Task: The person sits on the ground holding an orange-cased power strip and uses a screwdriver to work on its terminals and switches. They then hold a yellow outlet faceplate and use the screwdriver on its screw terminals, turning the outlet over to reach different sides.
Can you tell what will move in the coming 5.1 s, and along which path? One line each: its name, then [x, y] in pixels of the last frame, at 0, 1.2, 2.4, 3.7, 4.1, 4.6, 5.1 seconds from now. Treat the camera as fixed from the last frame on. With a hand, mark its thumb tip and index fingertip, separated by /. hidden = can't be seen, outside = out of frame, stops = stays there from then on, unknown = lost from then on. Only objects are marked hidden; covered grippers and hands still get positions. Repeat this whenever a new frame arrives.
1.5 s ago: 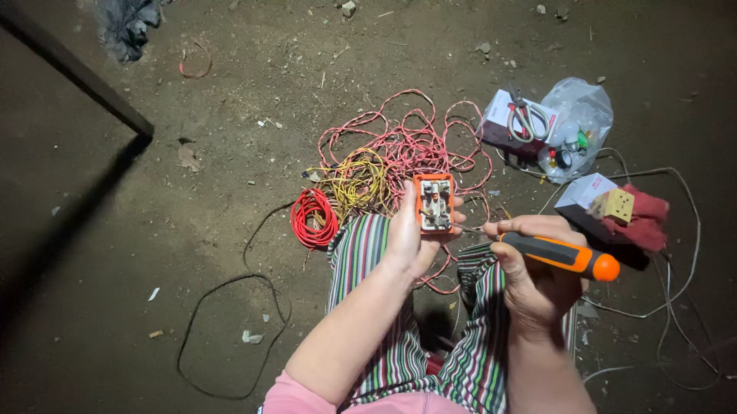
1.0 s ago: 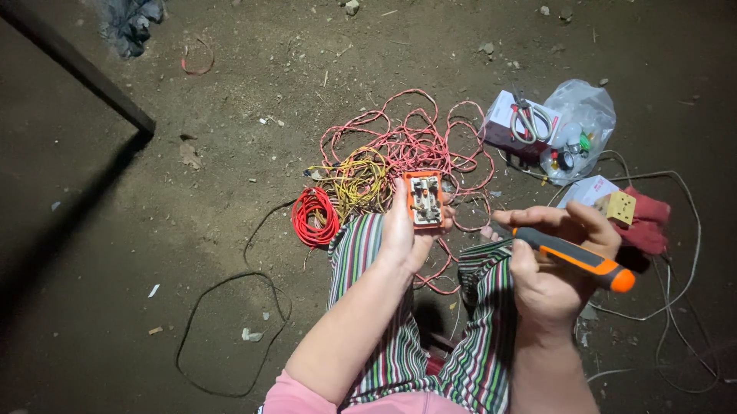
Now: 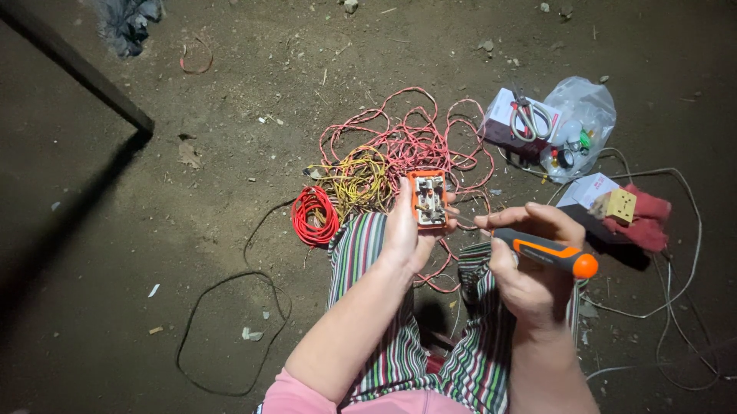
orange-cased power strip: [428, 200] [432, 201] [428, 201] [414, 204] [412, 203] [419, 203] [413, 203]
orange and black screwdriver: [529, 246] [537, 226] [546, 204] [520, 190] [520, 190] [531, 190] [518, 176]
left hand: [398, 176]/[433, 182] [405, 178]/[440, 188] [396, 176]/[437, 185] [382, 188]/[422, 186] stops
right hand: [484, 242]/[529, 208] [499, 226]/[519, 198] [505, 218]/[533, 184] [601, 221]/[616, 205] [650, 191]/[622, 189] [638, 174]/[619, 171] [537, 224]/[552, 185]

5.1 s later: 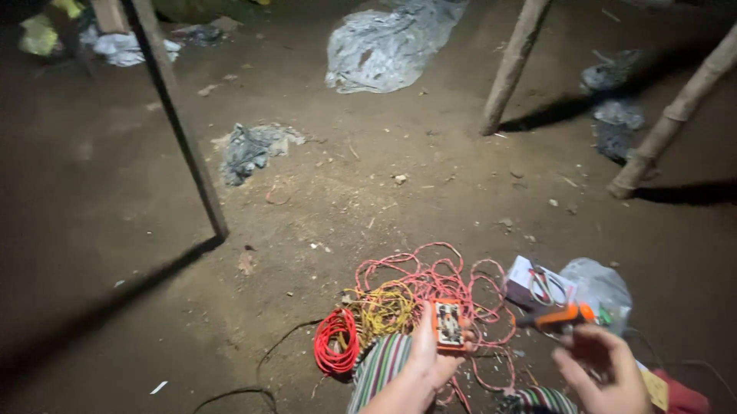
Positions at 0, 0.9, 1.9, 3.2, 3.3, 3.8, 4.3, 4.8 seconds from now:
orange-cased power strip: [448, 324] [448, 326] [456, 313] [460, 319] [461, 318] [466, 321] [468, 323] [462, 321]
orange and black screwdriver: [541, 319] [525, 337] [553, 335] [541, 336] [537, 338] [551, 342] [554, 338] [566, 341]
left hand: [423, 303]/[456, 309] [424, 302]/[459, 313] [434, 289]/[463, 298] [442, 296]/[468, 304] [443, 296]/[468, 305] [449, 298]/[469, 309] [449, 298]/[475, 310] [442, 296]/[470, 306]
right hand: [562, 370]/[574, 335] [506, 338]/[537, 326] [559, 353]/[604, 317] [542, 354]/[574, 323] [534, 358]/[565, 326] [537, 338]/[566, 337] [540, 347]/[592, 319] [552, 348]/[596, 325]

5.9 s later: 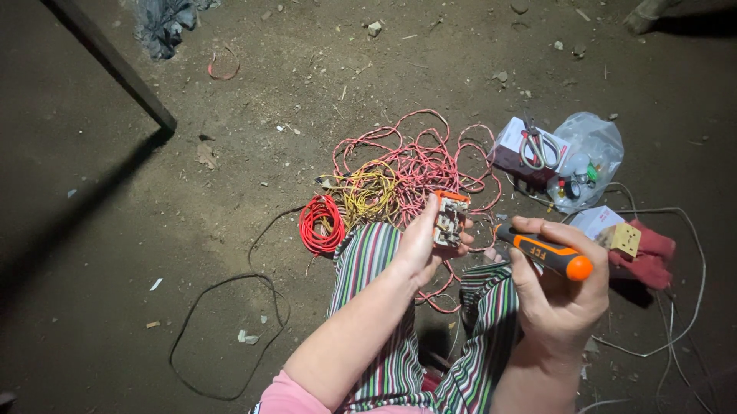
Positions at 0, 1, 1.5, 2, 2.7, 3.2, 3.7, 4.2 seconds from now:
orange and black screwdriver: [532, 247] [548, 242] [543, 246] [546, 249] [556, 247] [550, 246] stops
right hand: [511, 259]/[551, 232] [527, 250]/[576, 226] [523, 257]/[571, 232] [526, 259]/[576, 234] [535, 253]/[583, 231] [529, 253]/[576, 231] stops

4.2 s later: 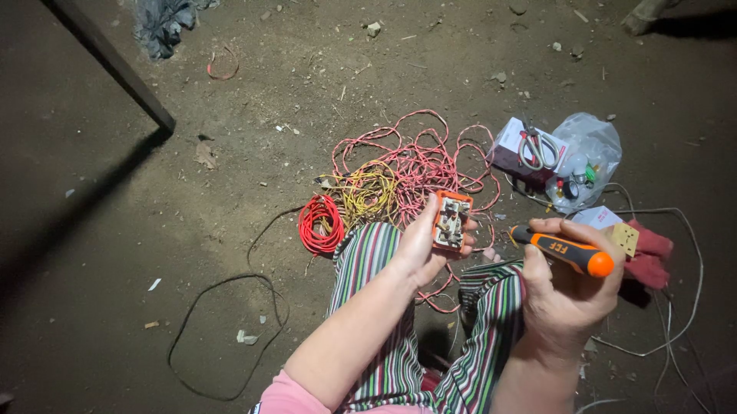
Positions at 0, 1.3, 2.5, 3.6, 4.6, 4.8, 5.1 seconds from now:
orange and black screwdriver: [548, 245] [543, 245] [562, 250] [549, 244] [533, 254] [517, 254] [516, 261]
right hand: [526, 254]/[573, 227] [525, 252]/[569, 227] [538, 258]/[591, 236] [532, 247]/[573, 230] [518, 258]/[548, 235] [499, 261]/[524, 233] [504, 274]/[529, 239]

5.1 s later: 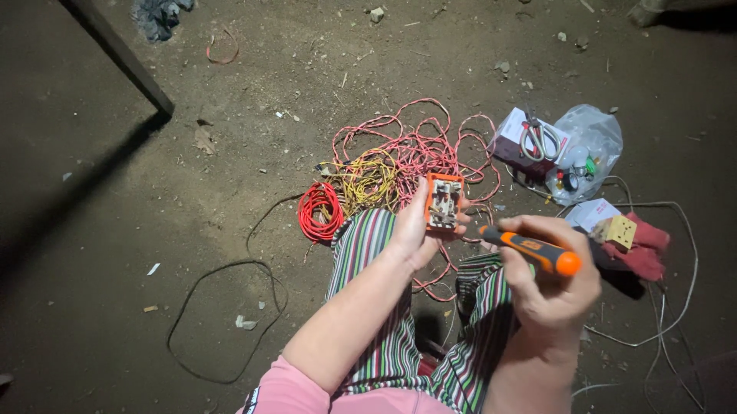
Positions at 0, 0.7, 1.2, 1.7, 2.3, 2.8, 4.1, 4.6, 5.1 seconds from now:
orange and black screwdriver: [518, 244] [540, 247] [531, 250] [532, 246] [527, 245] [523, 239] [536, 241] [557, 236] [548, 240]
right hand: [506, 257]/[531, 222] [524, 251]/[560, 226] [514, 256]/[542, 225] [504, 247]/[543, 224] [506, 258]/[555, 208] [497, 235]/[540, 207] [512, 247]/[563, 213] [532, 232]/[585, 226] [520, 241]/[569, 224]

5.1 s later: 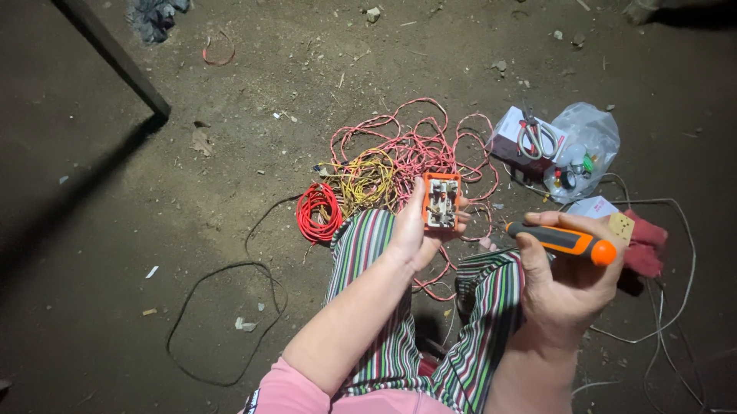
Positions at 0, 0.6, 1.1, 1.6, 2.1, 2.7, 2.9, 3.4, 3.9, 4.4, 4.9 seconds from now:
orange and black screwdriver: [545, 237] [550, 226] [537, 238] [522, 243] [551, 240] [542, 241] [550, 233] [559, 238] [555, 239] [530, 241] [531, 248]
right hand: [517, 239]/[566, 220] [529, 239]/[580, 211] [506, 239]/[558, 221] [488, 243]/[511, 223] [507, 238]/[545, 207] [504, 238]/[532, 230] [510, 243]/[557, 206] [523, 236]/[550, 224] [524, 237]/[547, 221] [502, 235]/[525, 224] [499, 243]/[514, 232]

